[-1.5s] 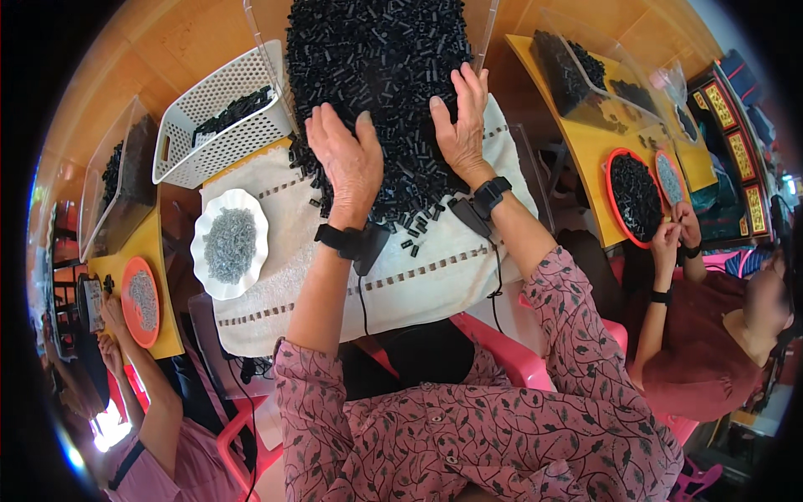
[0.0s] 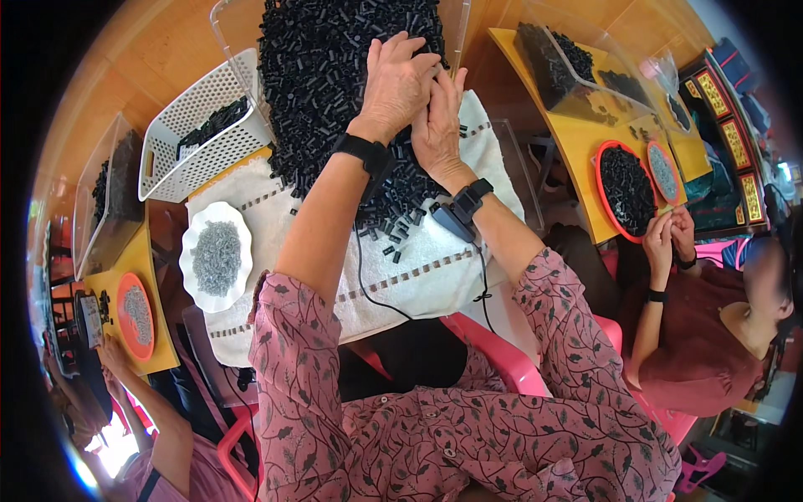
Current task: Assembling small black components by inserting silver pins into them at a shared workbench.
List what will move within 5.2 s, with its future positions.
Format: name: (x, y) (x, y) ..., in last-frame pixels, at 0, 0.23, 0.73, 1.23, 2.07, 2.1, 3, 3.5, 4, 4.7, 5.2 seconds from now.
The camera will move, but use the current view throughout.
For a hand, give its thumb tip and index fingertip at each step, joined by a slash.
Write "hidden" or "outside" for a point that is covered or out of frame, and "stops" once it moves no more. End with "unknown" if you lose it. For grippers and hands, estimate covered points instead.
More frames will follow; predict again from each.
pile of small black plastic components: (354, 107) (352, 105) (350, 106) (355, 113) (373, 120) (373, 120) (358, 127) stops
left hand: (432, 68)/(436, 55) (436, 80)/(444, 63) (434, 85)/(437, 72) (418, 88)/(414, 77) (369, 112)/(366, 107) (366, 114)/(364, 110) (301, 241)/(310, 235) (320, 257)/(323, 251) (323, 262)/(327, 257) (331, 264)/(332, 259) (332, 263)/(333, 259)
right hand: (419, 99)/(428, 71) (411, 105)/(430, 70) (409, 111)/(424, 78) (374, 140)/(369, 118) (452, 113)/(449, 107) (452, 113)/(450, 108) (446, 121)/(451, 119) (431, 140)/(436, 129) (430, 137)/(425, 132) (461, 112)/(456, 105) (457, 118)/(457, 115)

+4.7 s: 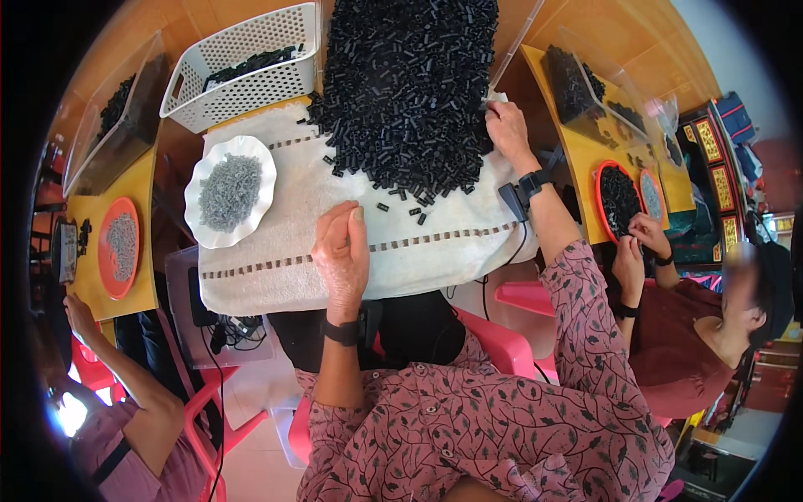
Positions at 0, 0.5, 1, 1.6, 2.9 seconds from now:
right hand: (491, 109)/(486, 102) (486, 113)/(485, 111) (453, 113)/(462, 112) (410, 112)/(412, 98) (500, 121)/(483, 102)

